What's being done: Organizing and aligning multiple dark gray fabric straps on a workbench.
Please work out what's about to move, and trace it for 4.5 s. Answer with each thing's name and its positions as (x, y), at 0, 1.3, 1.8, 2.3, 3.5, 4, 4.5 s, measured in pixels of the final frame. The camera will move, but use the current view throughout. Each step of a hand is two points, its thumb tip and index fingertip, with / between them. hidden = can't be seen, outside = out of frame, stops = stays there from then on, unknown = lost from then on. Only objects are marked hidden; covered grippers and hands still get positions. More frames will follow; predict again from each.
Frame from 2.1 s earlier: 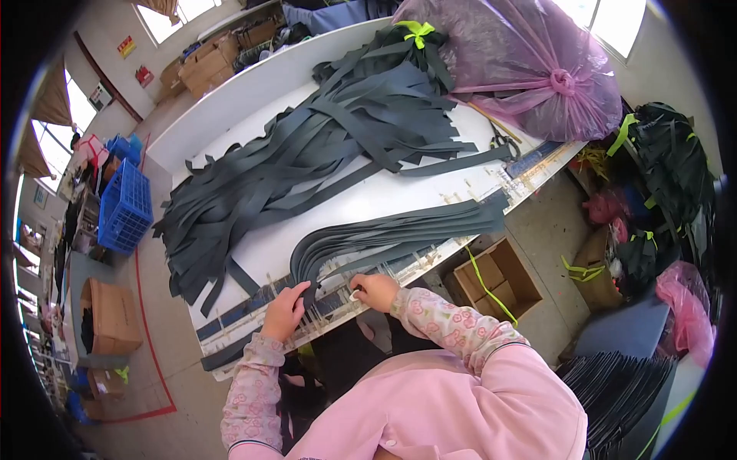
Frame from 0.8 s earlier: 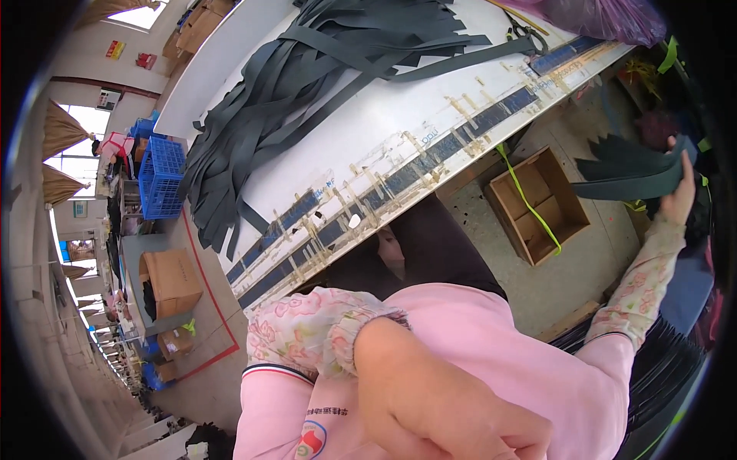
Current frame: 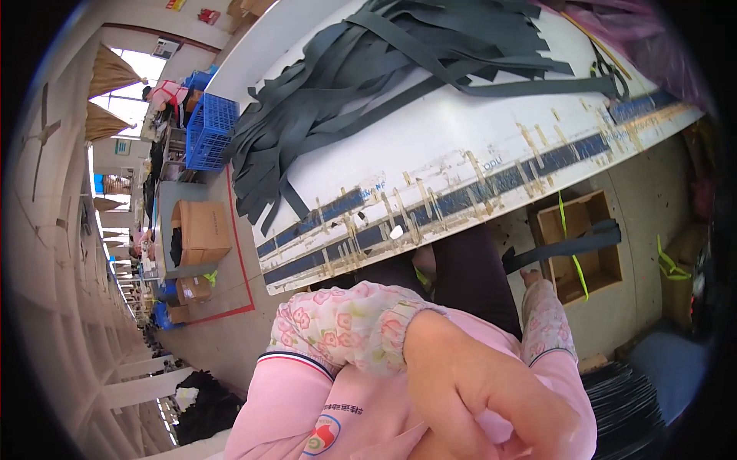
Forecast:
neat stack of dark gray straps: (564, 246) hidden hidden (421, 237) stops
loose bundle of dark gray straps: hidden hidden hidden (295, 117) (301, 124) (302, 132) (309, 121)
left hand: outside (354, 139)/(327, 102) (296, 136)/(282, 101) (303, 140)/(292, 108) (296, 156)/(291, 139) (294, 157)/(293, 149) (296, 148)/(301, 135)
right hand: (530, 270)/(537, 270) (360, 118)/(342, 77) (321, 121)/(310, 85) (325, 133)/(315, 114) (333, 146)/(315, 123) (335, 151)/(329, 142) (333, 135)/(329, 131)

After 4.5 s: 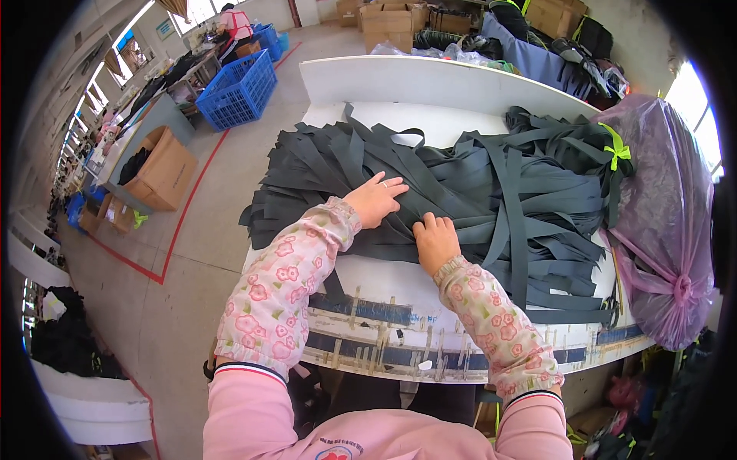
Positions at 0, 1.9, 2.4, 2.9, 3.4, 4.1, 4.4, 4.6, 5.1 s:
loose bundle of dark gray straps: (409, 209) (411, 183) (594, 101) (712, 228) hidden hidden hidden hidden hidden
left hand: (376, 221)/(390, 214) (394, 210)/(417, 178) (420, 275)/(435, 246) (419, 300)/(432, 270) (542, 289)/(546, 268) outside/(629, 446) outside/(639, 451) outside/(633, 449) outside/(618, 454)
right hand: (422, 241)/(420, 234) (423, 203)/(416, 138) unknown

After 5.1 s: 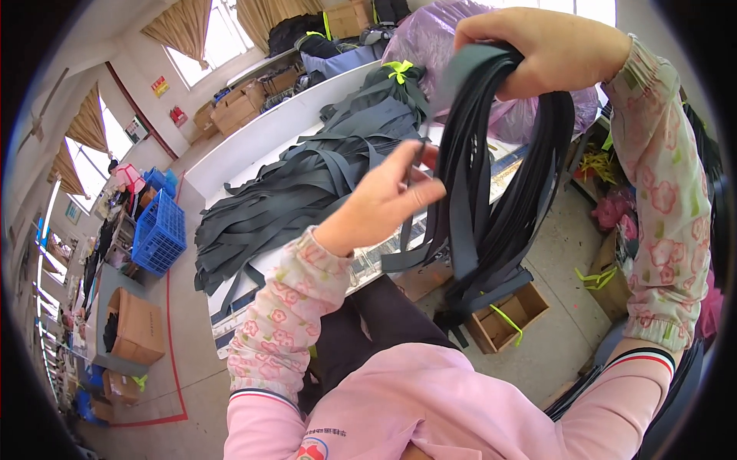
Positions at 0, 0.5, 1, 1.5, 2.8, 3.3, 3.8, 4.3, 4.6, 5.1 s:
loose bundle of dark gray straps: (486, 71) (429, 117) (440, 249) (297, 353) (252, 367) (257, 363) (264, 363) (265, 362) (275, 360) (278, 361)
left hand: (438, 176)/(436, 151) (449, 172)/(441, 147) (207, 301)/(212, 260) (294, 362)/(277, 337) (204, 378)/(210, 353) (229, 354)/(232, 336) (226, 357)/(225, 336) (220, 361)/(222, 342) (216, 366)/(221, 344) (216, 354)/(213, 343)
right hand: (507, 98)/(477, 62) (467, 135)/(411, 79) (494, 266)/(468, 230) (302, 366)/(270, 323) (276, 376)/(263, 355) (258, 363)/(254, 351) (261, 350)/(258, 344) (274, 358)/(270, 349) (320, 362)/(316, 350) (324, 356)/(320, 345)

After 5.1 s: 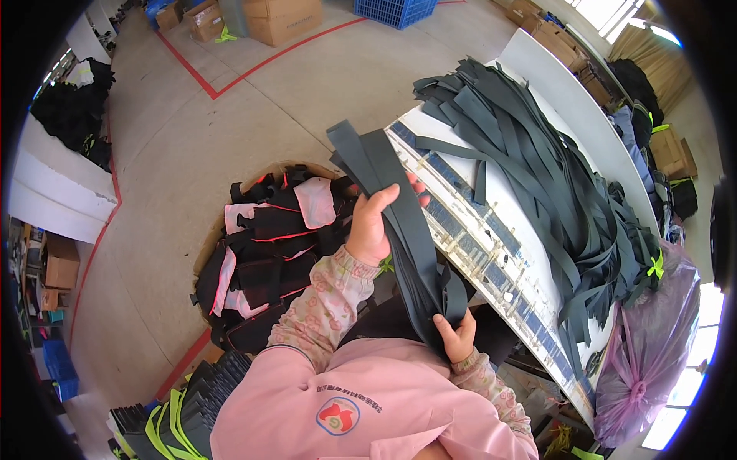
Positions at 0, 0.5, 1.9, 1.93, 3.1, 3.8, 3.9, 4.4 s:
loose bundle of dark gray straps: (419, 276) (422, 284) (439, 273) (440, 273) (443, 290) (451, 295) (451, 292) (456, 281)
left hand: (396, 187)/(406, 171) (374, 172)/(387, 157) (410, 180)/(453, 174) (414, 181)/(458, 177) (364, 187)/(448, 169) (417, 182)/(446, 192) (420, 183)/(451, 191) (449, 206)/(459, 177)
right hand: (435, 317)/(442, 302) (530, 269)/(531, 236) (436, 291)/(448, 261) (434, 290)/(447, 259) (451, 286)/(467, 258) (508, 265)/(535, 228) (472, 267)/(502, 227) (446, 289)/(475, 260)

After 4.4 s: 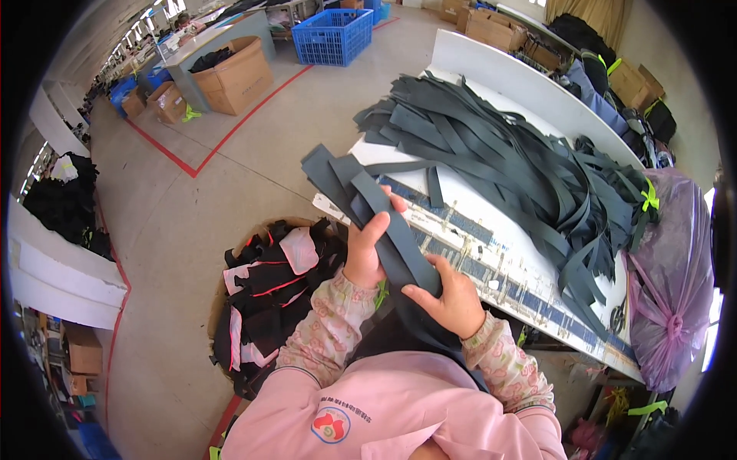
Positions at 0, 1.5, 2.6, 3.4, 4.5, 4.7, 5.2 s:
loose bundle of dark gray straps: (412, 282) (537, 310) (516, 307) (481, 298) (467, 298) stops
left hand: (377, 218)/(386, 190) (597, 186)/(597, 160) (485, 197)/(489, 179) (501, 308)/(509, 290) (479, 296)/(509, 282) (484, 300)/(510, 285) (480, 310)/(499, 307)
right hand: (408, 292)/(432, 259) (543, 422)/(576, 376) (547, 410)/(569, 375) (445, 334)/(463, 283) (505, 272)/(513, 250) (526, 248)/(541, 231) (542, 243)/(541, 212)

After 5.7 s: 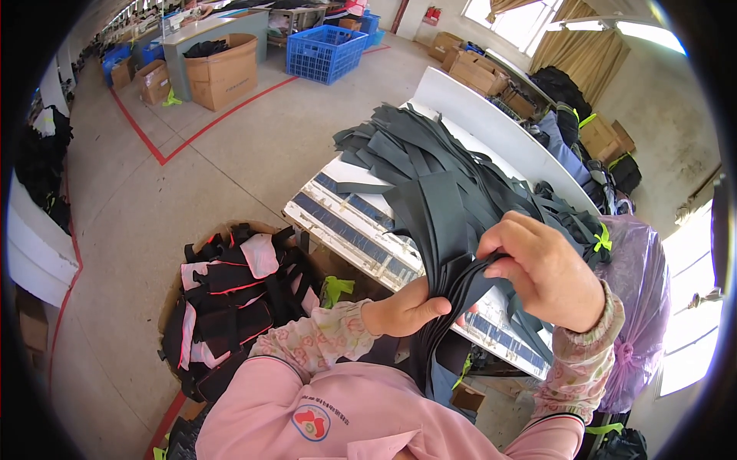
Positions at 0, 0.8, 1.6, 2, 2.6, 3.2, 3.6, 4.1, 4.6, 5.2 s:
loose bundle of dark gray straps: (438, 305) (435, 304) (435, 302) (418, 300) (420, 303) (417, 305) (408, 304) (407, 304) (414, 306) (413, 328)
left hand: (450, 305)/(472, 302) (436, 292)/(472, 285) (443, 310)/(461, 300) (412, 248)/(451, 213) (425, 273)/(469, 272) (414, 261)/(469, 268) (397, 246)/(456, 261) (411, 263)/(452, 243) (401, 253)/(448, 239) (431, 335)/(458, 314)
right hand: (497, 268)/(494, 251) (470, 288)/(455, 249) (470, 291)/(465, 259) (445, 291)/(435, 270) (469, 272)/(453, 229) (463, 272)/(452, 231) (448, 281)/(442, 244) (456, 270)/(450, 220) (456, 271)/(452, 233) (448, 302)/(435, 262)

